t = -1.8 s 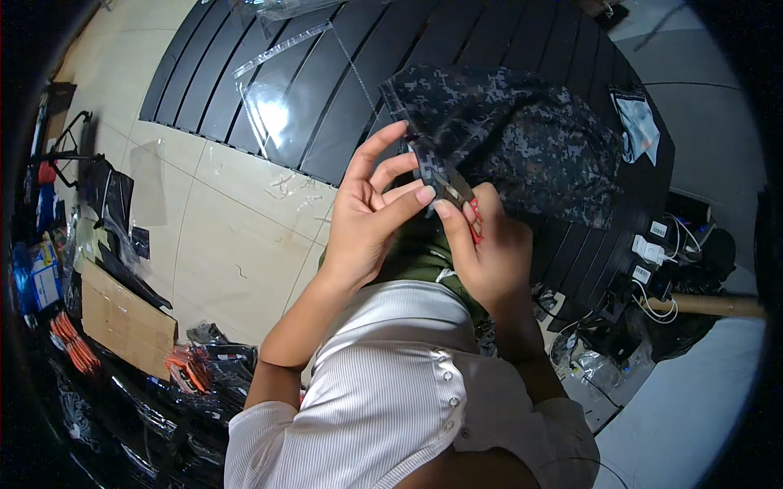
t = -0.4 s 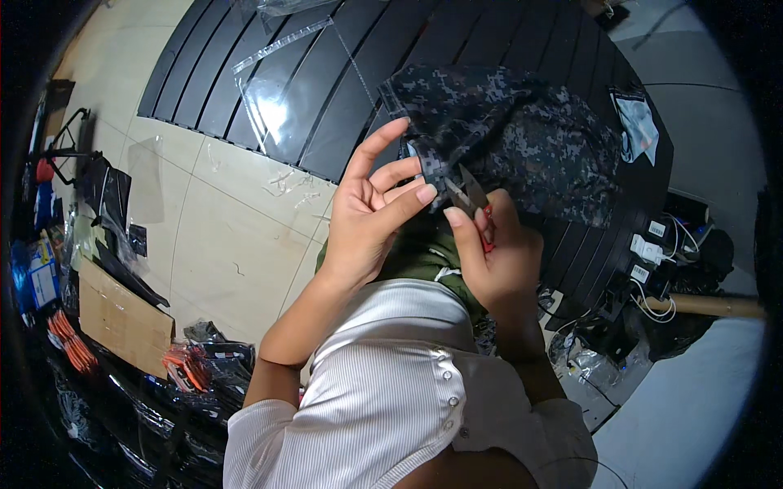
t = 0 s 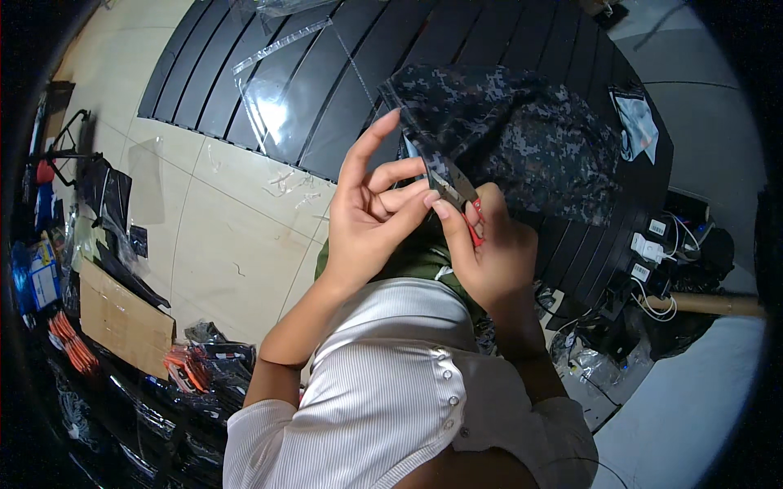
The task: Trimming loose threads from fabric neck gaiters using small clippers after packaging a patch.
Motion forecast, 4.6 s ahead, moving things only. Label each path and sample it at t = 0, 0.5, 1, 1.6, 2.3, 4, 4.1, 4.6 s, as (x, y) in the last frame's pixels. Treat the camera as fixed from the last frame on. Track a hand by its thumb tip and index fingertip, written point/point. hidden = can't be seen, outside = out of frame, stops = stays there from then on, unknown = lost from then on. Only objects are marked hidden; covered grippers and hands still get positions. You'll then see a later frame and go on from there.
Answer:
red-handled thread clippers: (464, 198) (489, 200) (477, 207) (463, 201) (467, 203) (469, 205) (474, 204) (495, 199)
left hand: (424, 196)/(382, 119) (427, 192)/(403, 127) (434, 193)/(415, 138) (430, 197)/(410, 135) (429, 197)/(408, 134) (426, 195)/(423, 148) (428, 197)/(423, 149) (420, 191)/(409, 143)
right hand: (445, 206)/(470, 210) (473, 208)/(489, 216) (460, 213)/(482, 220) (445, 205)/(472, 216) (447, 211)/(473, 218) (447, 212)/(478, 223) unknown

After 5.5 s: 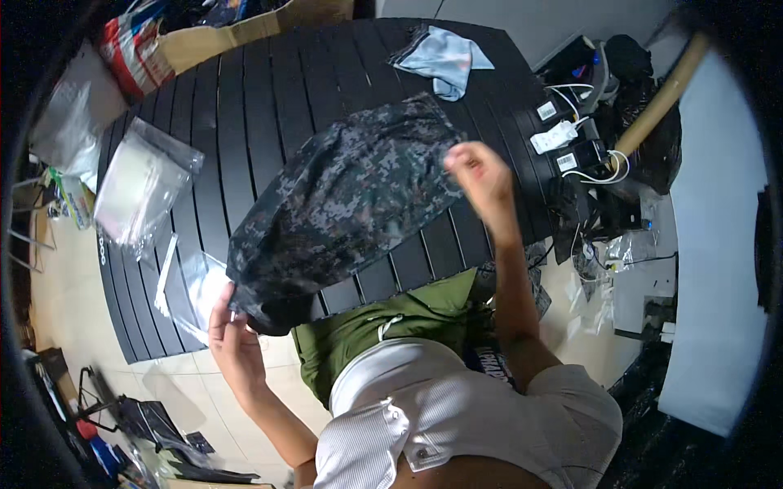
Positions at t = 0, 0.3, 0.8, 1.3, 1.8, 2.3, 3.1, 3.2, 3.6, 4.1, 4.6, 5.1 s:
dark camouflage neck gaiter: (343, 205) (346, 193) (324, 202) (327, 252) (316, 248) (343, 258) (326, 252) (325, 252) (323, 248) (319, 248) stops
red-handled thread clippers: (460, 166) (483, 147) (460, 182) (481, 219) (458, 217) (468, 229) (443, 275) (438, 271) (424, 268) (435, 270) (424, 267) (446, 257)
left hand: (237, 309)/(230, 285) (215, 295)/(201, 269) (293, 261)/(289, 240) (400, 238)/(381, 242) (397, 269)/(406, 265) (415, 295)/(423, 294) (393, 289)/(406, 263) (391, 290)/(407, 264) (388, 286)/(405, 266) (383, 286)/(396, 265) (385, 288)/(397, 263) (379, 282)/(390, 263)
right hand: (446, 172)/(451, 167) (466, 155)/(473, 160) (445, 192)/(454, 193) (459, 252)/(455, 238) (436, 249)/(429, 245) (443, 256)/(435, 256) (418, 297)/(451, 278) (411, 291)/(446, 274) (401, 291)/(437, 272) (411, 292)/(451, 276) (406, 291)/(442, 271) (419, 280)/(458, 267)

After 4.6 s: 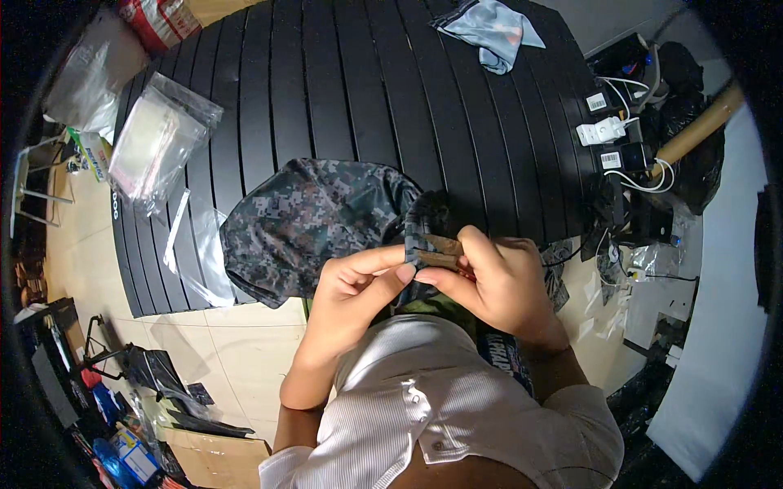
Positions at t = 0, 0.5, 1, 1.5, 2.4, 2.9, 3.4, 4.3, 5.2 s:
dark camouflage neck gaiter: (334, 221) (330, 222) (326, 222) (323, 224) (327, 226) (324, 229) (325, 231) (321, 232) (338, 214)
red-handled thread clippers: (449, 254) (471, 246) (445, 255) (449, 260) (457, 263) (462, 269) (457, 273) (454, 277) (526, 183)
left hand: (402, 273)/(419, 247) (397, 264)/(412, 244) (409, 269)/(402, 212) (407, 270)/(351, 183) (411, 275)/(373, 188) (411, 281)/(378, 192) (412, 285)/(384, 197) (415, 278)/(377, 189) (392, 251)/(385, 234)
right hand: (425, 279)/(468, 261) (441, 268)/(486, 259) (424, 278)/(469, 264) (430, 283)/(472, 268) (438, 286)/(479, 268) (439, 291)/(481, 271) (440, 292)/(480, 274) (437, 299)/(476, 278) (511, 184)/(526, 176)

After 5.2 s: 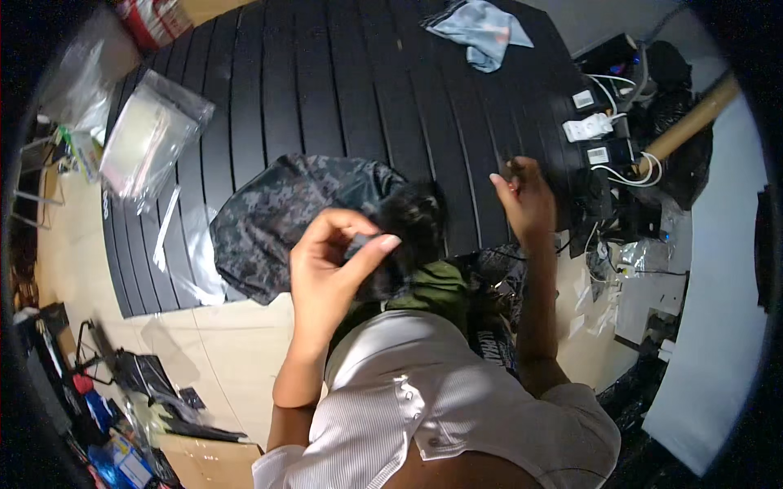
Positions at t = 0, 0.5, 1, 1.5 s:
dark camouflage neck gaiter: (328, 205) (345, 213) (288, 238) (347, 218)
red-handled thread clippers: (514, 176) (515, 191) (516, 218) hidden
left hand: (383, 242)/(375, 225) (333, 224)/(334, 197) (408, 238)/(420, 207) (252, 260)/(227, 257)
right hand: (499, 178)/(514, 170) (521, 169)/(538, 160) (434, 268)/(418, 227) (523, 149)/(512, 146)

